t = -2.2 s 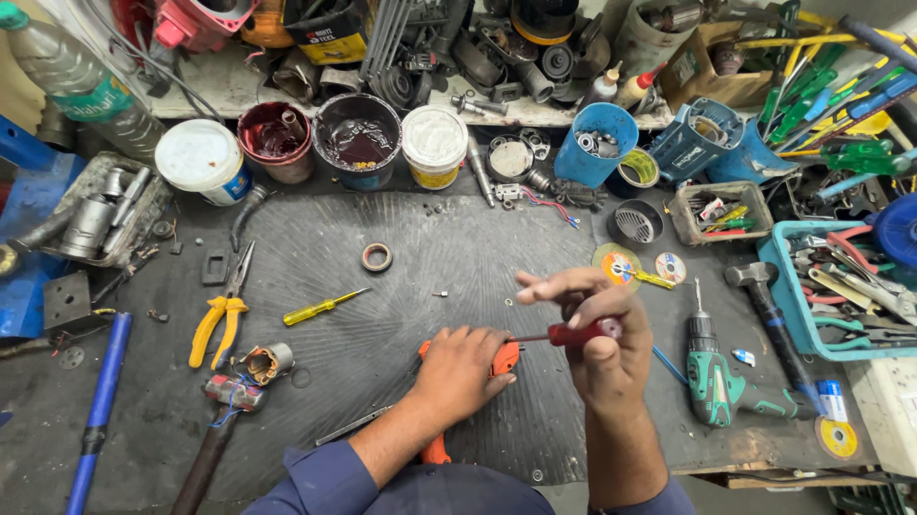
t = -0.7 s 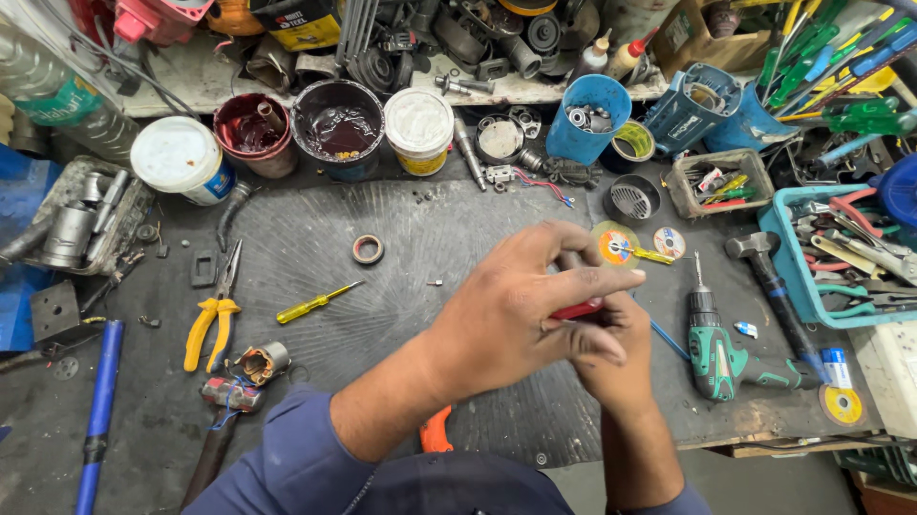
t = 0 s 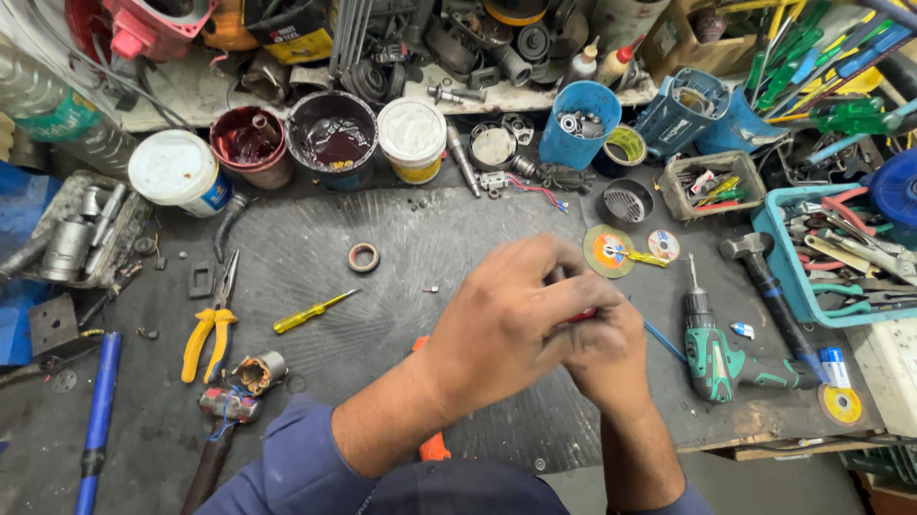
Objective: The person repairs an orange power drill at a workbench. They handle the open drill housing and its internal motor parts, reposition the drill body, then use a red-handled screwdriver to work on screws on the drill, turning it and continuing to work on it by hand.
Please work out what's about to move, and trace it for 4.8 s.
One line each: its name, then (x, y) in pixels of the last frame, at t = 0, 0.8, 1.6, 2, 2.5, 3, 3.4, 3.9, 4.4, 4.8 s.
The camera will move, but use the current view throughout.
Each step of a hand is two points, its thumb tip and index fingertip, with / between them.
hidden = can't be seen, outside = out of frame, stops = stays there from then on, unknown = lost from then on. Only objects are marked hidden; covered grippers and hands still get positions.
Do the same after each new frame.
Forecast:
orange power drill: (433, 443) (433, 443) (496, 417) (484, 399) (499, 393) (494, 378) (495, 384) (499, 393) (491, 380) (492, 380)
red-handled screwdriver: (576, 316) (579, 313) (569, 309) (519, 281) (501, 279) (482, 255) (459, 350) (479, 353) (424, 266) (464, 318)
left hand: (601, 328)/(607, 288) (607, 321)/(641, 285) (590, 305)/(597, 298) (532, 272)/(532, 275) (512, 276)/(510, 280) (496, 239)/(509, 234) (456, 366)/(482, 338) (483, 360)/(504, 340) (397, 242)/(413, 220) (443, 297)/(464, 286)
right hand: (555, 324)/(568, 298) (570, 334)/(602, 328) (528, 439)/(530, 392) (476, 401)/(510, 362) (482, 409)/(511, 362) (474, 422)/(509, 356) stops

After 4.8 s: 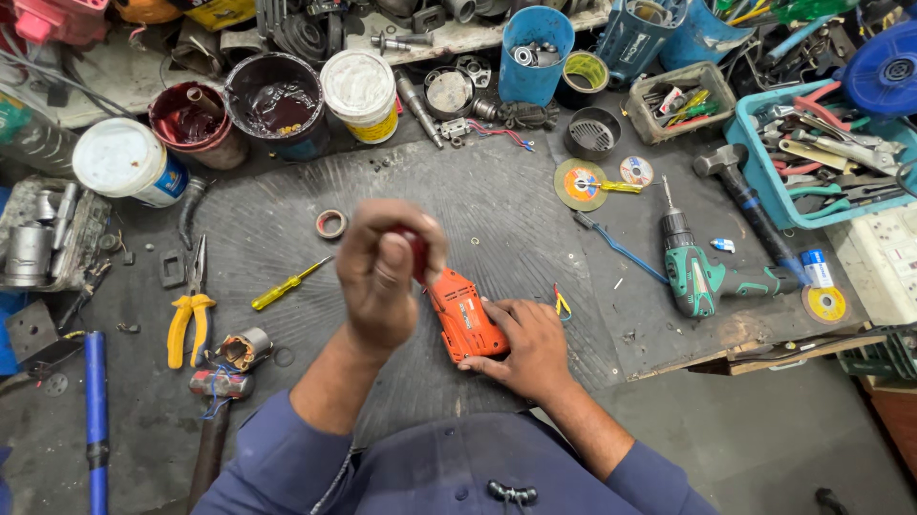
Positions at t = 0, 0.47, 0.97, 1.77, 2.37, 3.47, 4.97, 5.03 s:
orange power drill: (467, 322) (466, 322) (472, 330) (473, 330) (500, 340) (482, 339) (491, 342) (492, 343)
red-handled screwdriver: (415, 255) (419, 245) (442, 273) (505, 285) (526, 278) (486, 276) stops
left hand: (388, 234)/(414, 224) (394, 219)/(426, 220) (437, 258)/(461, 250) (558, 295)/(537, 262) (527, 254)/(532, 266) (514, 282)/(515, 254) (528, 293)/(500, 259) (525, 284)/(508, 257)
right hand: (460, 368)/(488, 302) (461, 369)/(488, 303) (461, 370)/(487, 303) (476, 359)/(489, 304) (483, 356)/(490, 309) (460, 368)/(488, 306) (468, 365)/(492, 313) (469, 366)/(491, 311)

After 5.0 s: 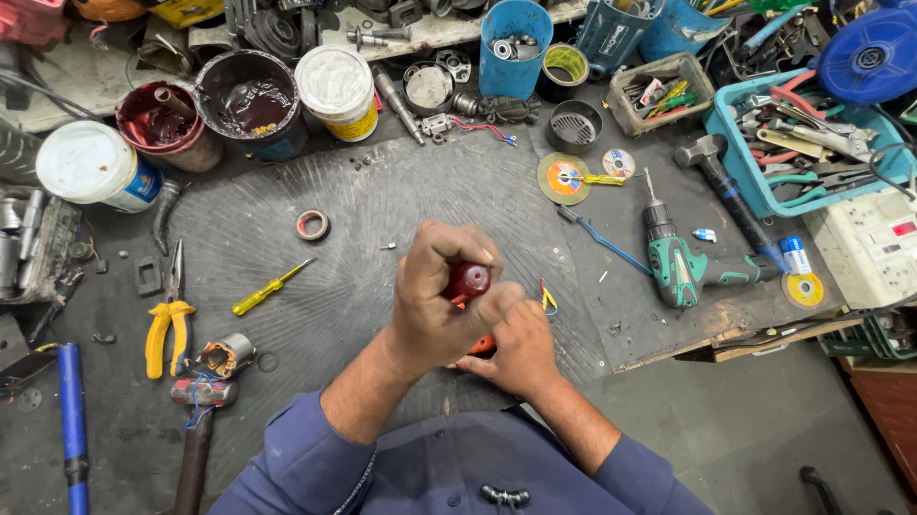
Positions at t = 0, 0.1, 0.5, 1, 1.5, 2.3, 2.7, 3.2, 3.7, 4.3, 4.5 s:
orange power drill: (477, 339) (479, 340) (464, 339) (475, 339) (464, 309) (473, 320) (484, 342) (485, 335) (457, 324) (454, 315) (453, 315)
red-handled screwdriver: (467, 282) (462, 279) (471, 288) (456, 272) (440, 263) (456, 255) (442, 240) (439, 248) (436, 255) (414, 351) (417, 348)
left hand: (509, 290)/(480, 256) (505, 281)/(488, 254) (511, 284)/(511, 284) (483, 277)/(488, 265) (478, 249)/(468, 240) (463, 262)/(468, 246) (457, 246)/(470, 249) (465, 256)/(471, 286) (448, 270)/(453, 265) (432, 360)/(441, 339) (433, 358)/(442, 337)

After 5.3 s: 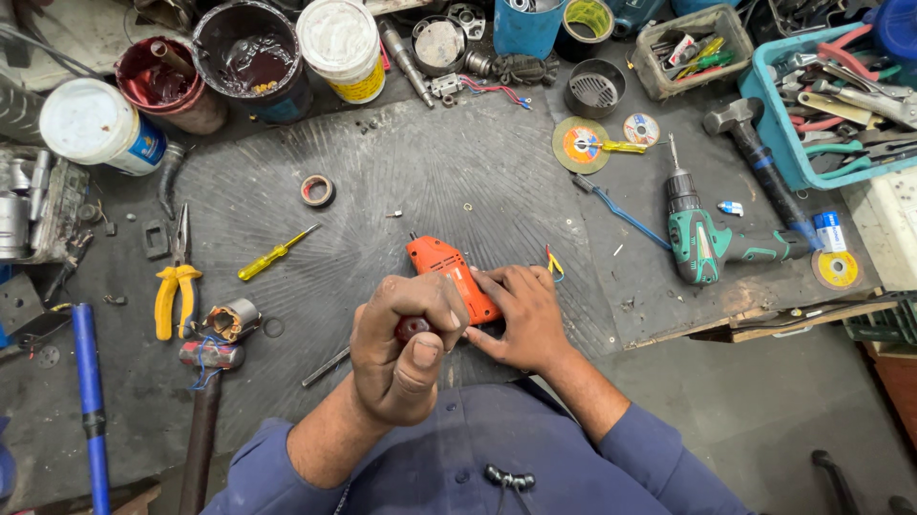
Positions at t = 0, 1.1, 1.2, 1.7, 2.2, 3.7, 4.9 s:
orange power drill: (458, 285) (436, 266) (446, 280) (447, 276) (452, 285) stops
red-handled screwdriver: (413, 329) (498, 337) (514, 330) (485, 360) (491, 388) (496, 376) (503, 380)
left hand: (432, 340)/(444, 320) (505, 285)/(535, 295) (552, 350)/(540, 307) (529, 393)/(518, 342) (522, 439)/(519, 375) (505, 390)/(510, 370) (521, 371)/(523, 363)
right hand: (467, 333)/(475, 270) (472, 325)/(483, 279) (478, 316)/(487, 275) (479, 328)/(481, 291) (480, 309)/(472, 268) (478, 312)/(473, 266) (483, 307)/(461, 263)

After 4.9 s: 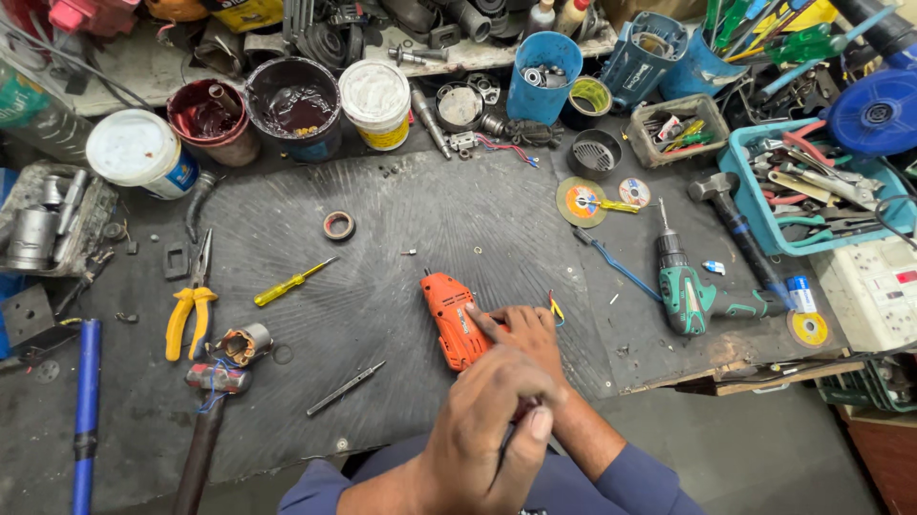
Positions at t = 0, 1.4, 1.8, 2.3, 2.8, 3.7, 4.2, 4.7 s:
orange power drill: (460, 326) (444, 315) (447, 319) (451, 325) (451, 311) (471, 329) (469, 334) (450, 344)
red-handled screwdriver: (527, 409) hidden hidden hidden hidden hidden (430, 312) (389, 270)
left hand: (546, 400)/(545, 394) (517, 373)/(526, 373) (527, 380)/(532, 378) (555, 405)/(552, 416) (508, 396)/(493, 409) (505, 426)/(472, 434) (430, 344)/(436, 294) (405, 301)/(392, 255)
right hand: (486, 347)/(468, 304) (487, 346)/(470, 303) (485, 351)/(471, 304) (484, 348)/(468, 300) (487, 351)/(472, 305) (508, 378)/(517, 335) (488, 394)/(506, 359) (447, 407)/(464, 383)

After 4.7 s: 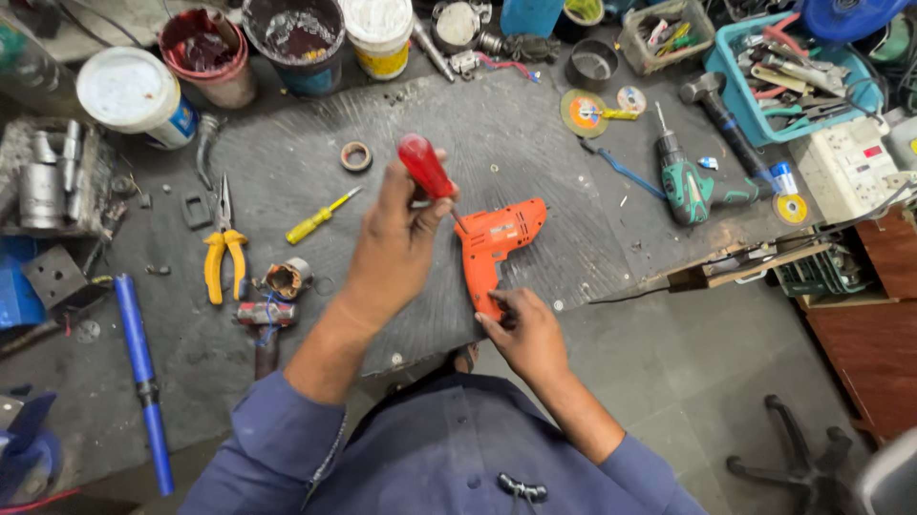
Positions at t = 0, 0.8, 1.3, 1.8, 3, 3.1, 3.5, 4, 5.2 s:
orange power drill: (490, 246) (493, 243) (497, 239) (489, 246) (488, 324) (488, 324) (488, 324) (488, 324) (506, 246)
red-handled screwdriver: (431, 175) (439, 264) (507, 308) (504, 252) (522, 275) (523, 270) (515, 260) (498, 268) (456, 264)
left hand: (449, 204)/(433, 159) (453, 283)/(440, 249) (478, 316)/(509, 283) (496, 282)/(485, 257) (472, 283)/(481, 243) (515, 309)/(507, 252) (528, 280)/(531, 246) (523, 283)/(529, 236) (458, 249)/(478, 264)
right hand: (480, 318)/(492, 295) (489, 322)/(488, 302) (496, 321)/(497, 304) (490, 315)/(500, 306) (478, 278)/(527, 255) (473, 271)/(516, 244) (510, 307)/(487, 259) (487, 285)/(466, 280) (484, 284)/(467, 246)

